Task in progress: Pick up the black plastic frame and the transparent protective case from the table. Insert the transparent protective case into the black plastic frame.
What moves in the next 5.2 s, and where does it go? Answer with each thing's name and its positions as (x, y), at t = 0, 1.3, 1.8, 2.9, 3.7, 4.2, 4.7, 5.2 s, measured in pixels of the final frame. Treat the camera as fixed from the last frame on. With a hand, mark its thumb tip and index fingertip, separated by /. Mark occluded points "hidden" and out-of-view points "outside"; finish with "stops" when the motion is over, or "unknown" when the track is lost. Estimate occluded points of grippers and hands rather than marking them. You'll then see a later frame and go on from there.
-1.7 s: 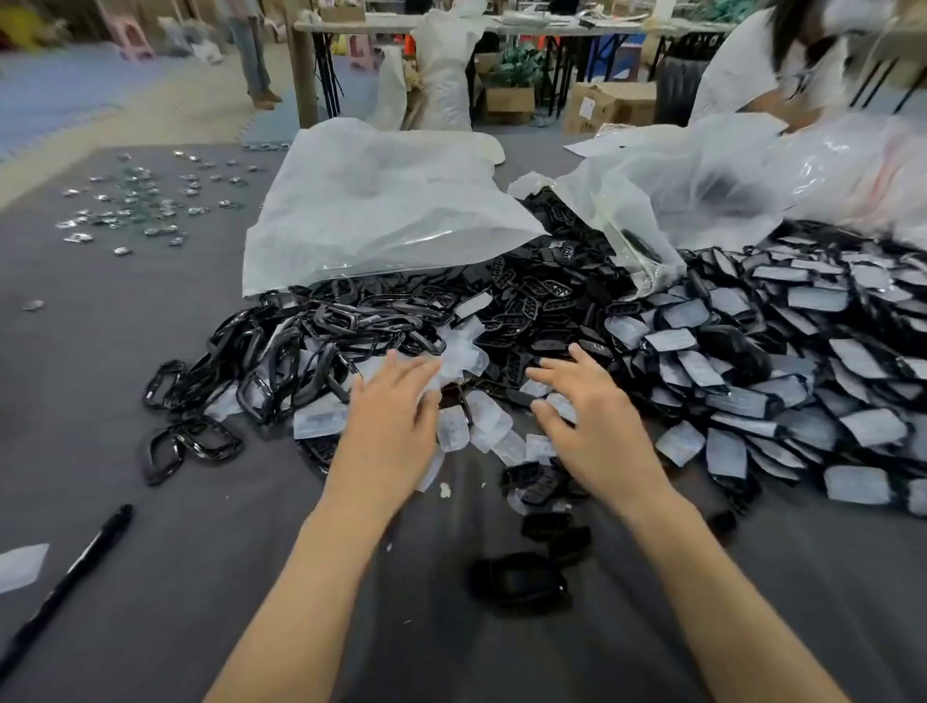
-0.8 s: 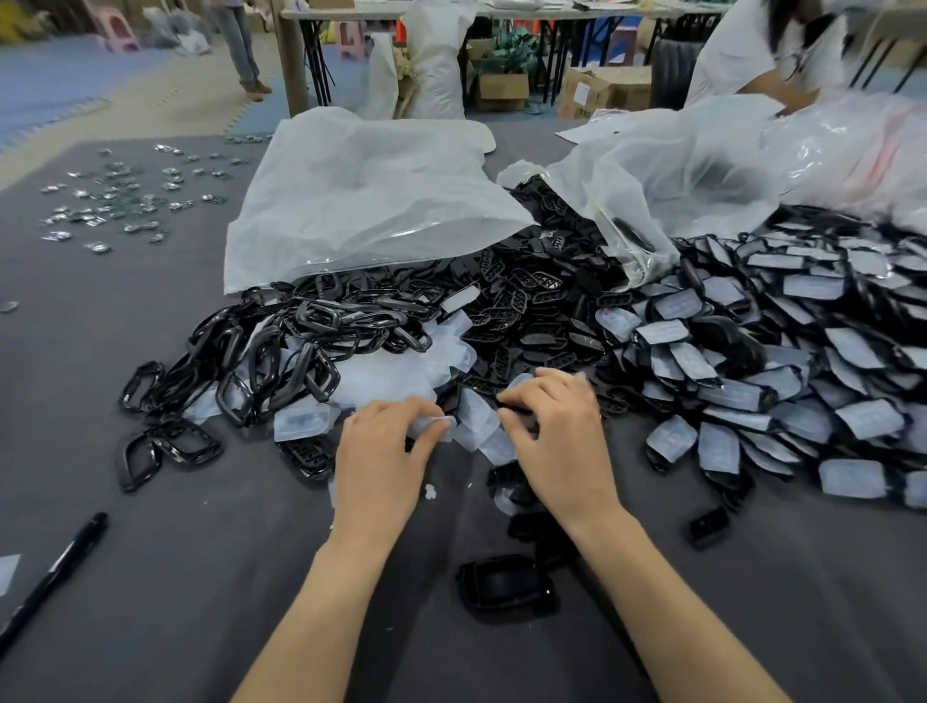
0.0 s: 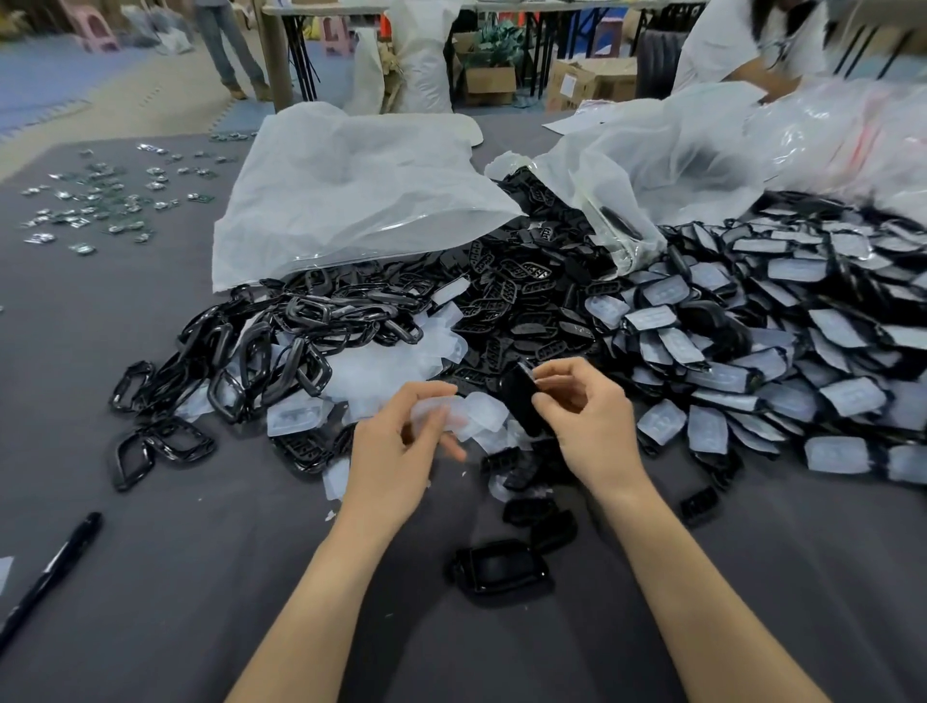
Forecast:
glossy black plastic frame: hidden (341, 389) (375, 379) (458, 397) (464, 399) (480, 412) (488, 423) (481, 426)
black button insert: (521, 397) (516, 394) (533, 374) (511, 377) (513, 378) (510, 392) (488, 409) (485, 416)
transparent protective case: (439, 413) (443, 446) (443, 446) hidden hidden hidden hidden hidden
left hand: (442, 406)/(457, 391) (350, 401)/(344, 353) (371, 377)/(360, 346) (441, 391)/(443, 365) (449, 393)/(450, 367) (468, 406)/(474, 375) (485, 414)/(484, 379) (475, 411)/(482, 403)
right hand: (537, 397)/(531, 382) (512, 396)/(511, 380) (534, 377)/(536, 370) (514, 387)/(527, 354) (527, 382)/(519, 369) (512, 394)/(512, 377) (496, 408)/(494, 394) (487, 421)/(492, 411)

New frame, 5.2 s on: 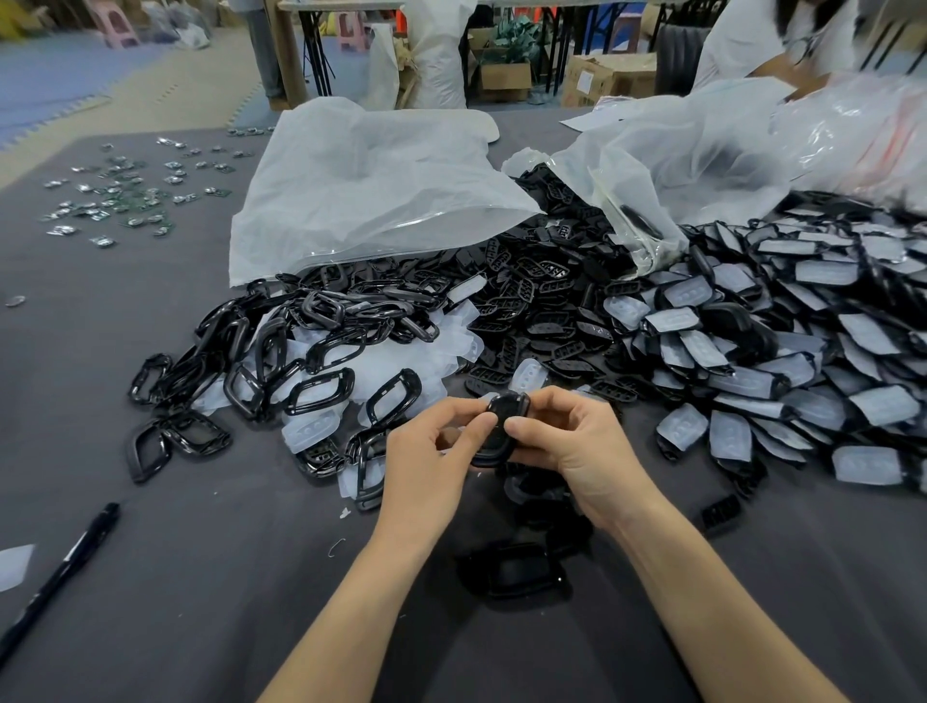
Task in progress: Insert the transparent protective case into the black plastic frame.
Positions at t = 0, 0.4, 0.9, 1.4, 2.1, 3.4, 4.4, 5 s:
glossy black plastic frame: (497, 431) (510, 421) (524, 414) (496, 437) (467, 417) (466, 411) stops
black button insert: (501, 420) (510, 416) (524, 412) (499, 434) (468, 415) (468, 408) stops
transparent protective case: (529, 377) (529, 377) (529, 377) (529, 377) (523, 379) (552, 336) (532, 357) (529, 363)
left hand: (491, 415)/(499, 408) (500, 420)/(512, 410) (485, 420)/(509, 415) (491, 442)/(506, 425) (463, 415)/(472, 404) (461, 412)/(469, 401) stops
right hand: (503, 425)/(508, 415) (520, 413)/(517, 401) (552, 386)/(528, 404) (535, 408)/(531, 400) (528, 373)/(531, 379) (557, 350)/(553, 325) (533, 360)/(549, 350) (537, 351)/(533, 342)

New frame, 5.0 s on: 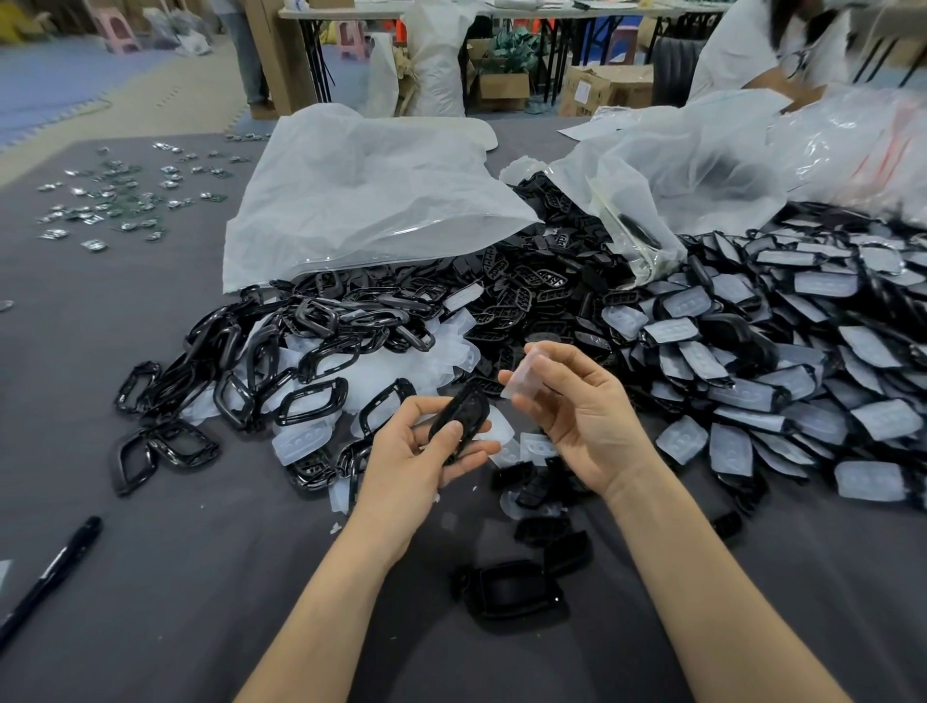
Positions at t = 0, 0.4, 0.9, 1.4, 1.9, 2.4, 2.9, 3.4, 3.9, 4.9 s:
glossy black plastic frame: (459, 420) (455, 412) (455, 406) (468, 418) (478, 427) (477, 436) (479, 432) (500, 414) (480, 414) (490, 408)
black button insert: (461, 417) (454, 411) (453, 405) hidden hidden hidden hidden hidden (479, 414) (489, 407)
transparent protective case: (524, 375) (489, 402) (469, 417) (472, 417) (477, 427) (476, 436) (479, 432) (496, 413) hidden hidden
left hand: (455, 422)/(464, 408) (450, 423)/(462, 393) (470, 416)/(462, 381) (479, 429)/(486, 391) (468, 434)/(486, 402) (461, 420)/(494, 409) (459, 416)/(493, 414) (492, 435)/(507, 406) (461, 414)/(479, 396) (462, 424)/(480, 417)
right hand: (533, 362)/(529, 353) (506, 391)/(510, 381) (482, 404)/(487, 399) (484, 401)/(493, 401) (492, 412)/(492, 398) (481, 412)/(481, 412) (481, 405)/(486, 413) (511, 395)/(519, 396) (486, 387)/(481, 400) (508, 385)/(508, 399)

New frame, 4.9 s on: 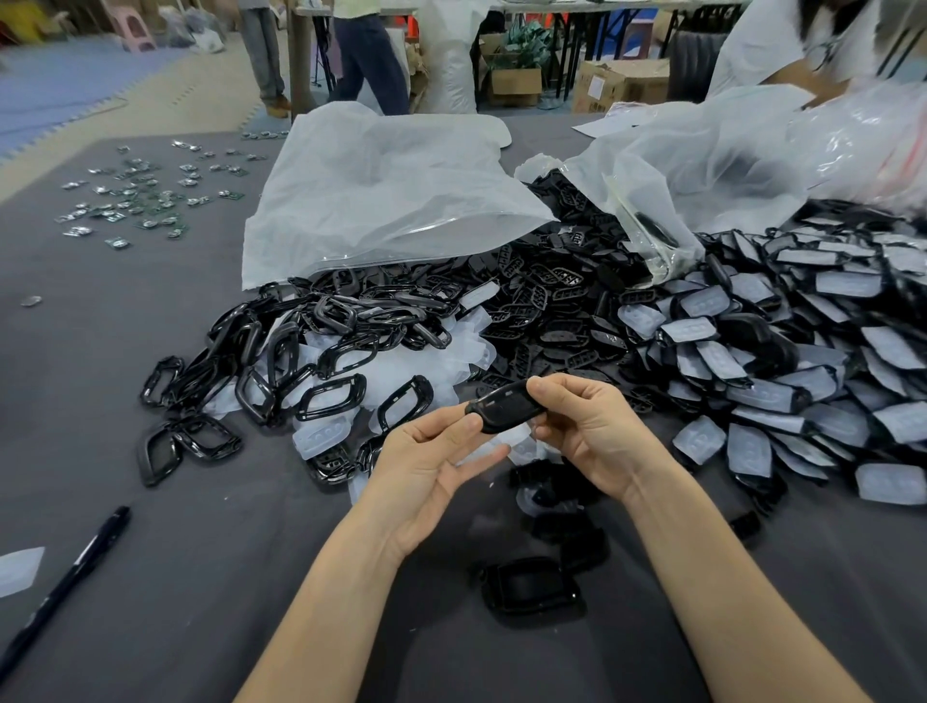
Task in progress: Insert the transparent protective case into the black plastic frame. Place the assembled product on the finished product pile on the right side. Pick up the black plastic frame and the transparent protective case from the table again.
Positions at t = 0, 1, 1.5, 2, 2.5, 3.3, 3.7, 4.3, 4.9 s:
glossy black plastic frame: (507, 407) (497, 401) (559, 440) (926, 310) (858, 284) hidden hidden hidden hidden
transparent protective case: hidden hidden (560, 436) (922, 307) (859, 283) hidden hidden hidden hidden
glossy black plastic frame: (404, 403) (404, 403) (404, 403) (404, 403) (404, 403) (412, 402) (416, 394) (460, 385) (508, 428)
black button insert: hidden hidden hidden hidden hidden hidden hidden (493, 396) (534, 416)
left hand: (480, 422)/(498, 415) (459, 408)/(474, 404) (529, 460)/(554, 452) (531, 492)/(552, 455) (535, 485)/(568, 435) (446, 406)/(460, 390) (416, 397)/(413, 393) (487, 403)/(482, 415) (520, 425)/(512, 435)
right hand: (526, 385)/(526, 398) (518, 375)/(531, 401) (568, 411)/(573, 412) outside outside/(919, 290) (477, 390)/(467, 385) (442, 390)/(439, 381) (486, 412)/(495, 406) (534, 416)/(540, 411)

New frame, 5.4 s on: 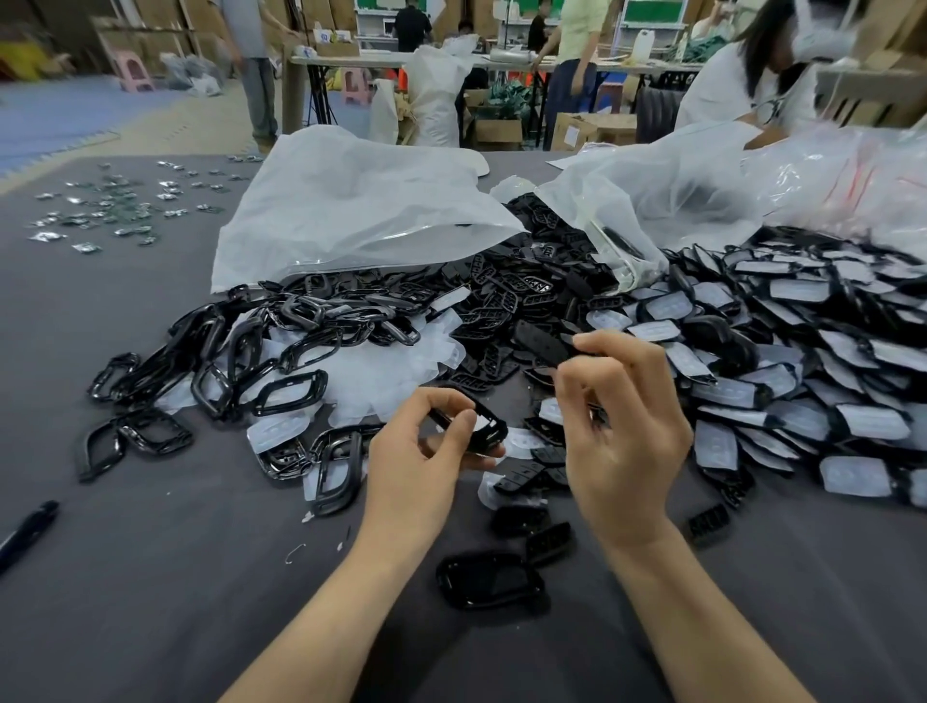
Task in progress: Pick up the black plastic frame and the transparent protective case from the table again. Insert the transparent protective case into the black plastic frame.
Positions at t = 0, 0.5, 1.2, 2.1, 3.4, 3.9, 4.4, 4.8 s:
glossy black plastic frame: (469, 422) (465, 419) (464, 418) (468, 414) (478, 423) (409, 398) (421, 400) (424, 401)
black button insert: (545, 344) (538, 348) (527, 353) (476, 395) (472, 409) (409, 395) (421, 397) (424, 398)
transparent protective case: hidden hidden hidden hidden hidden (516, 441) (531, 397) (535, 390)
left hand: (468, 411)/(471, 412) (467, 410)/(470, 412) (464, 411)/(468, 413) (469, 411)/(456, 370) (468, 422)/(475, 386) (399, 393)/(399, 380) (410, 397)/(407, 374) (414, 396)/(414, 376)
right hand: (567, 356)/(561, 378) (561, 367)/(564, 381) (555, 372)/(553, 389) (488, 402)/(503, 417) (480, 420)/(493, 428) (518, 420)/(511, 407) (533, 382)/(533, 368) (538, 379)/(539, 378)

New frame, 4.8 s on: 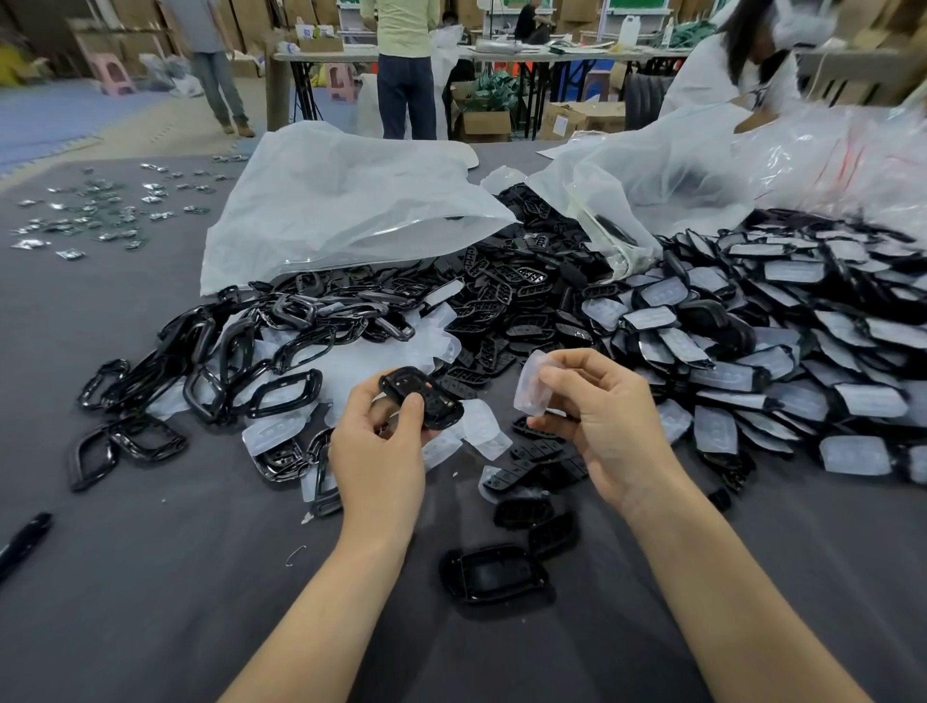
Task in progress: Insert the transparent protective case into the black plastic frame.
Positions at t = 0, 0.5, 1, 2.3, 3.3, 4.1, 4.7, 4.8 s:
glossy black plastic frame: (422, 397) (430, 402) (460, 414) (473, 421) (496, 427) stops
black button insert: (422, 394) (430, 399) (460, 413) (473, 420) hidden hidden hidden hidden
transparent protective case: (533, 383) (526, 393) (525, 397) (534, 398) (512, 437) (500, 418) (504, 425) (504, 426)
left hand: (412, 393)/(411, 372) (422, 397)/(422, 378) (451, 408)/(450, 344) (468, 412)/(456, 362) (492, 430)/(512, 408) (490, 418)/(510, 405) stops
right hand: (536, 371)/(537, 370) (524, 365)/(530, 379) (520, 382)/(526, 372) (520, 370)/(514, 350) (489, 411)/(507, 402) (514, 402)/(521, 375) (505, 392)/(505, 397) (505, 390)/(504, 396)

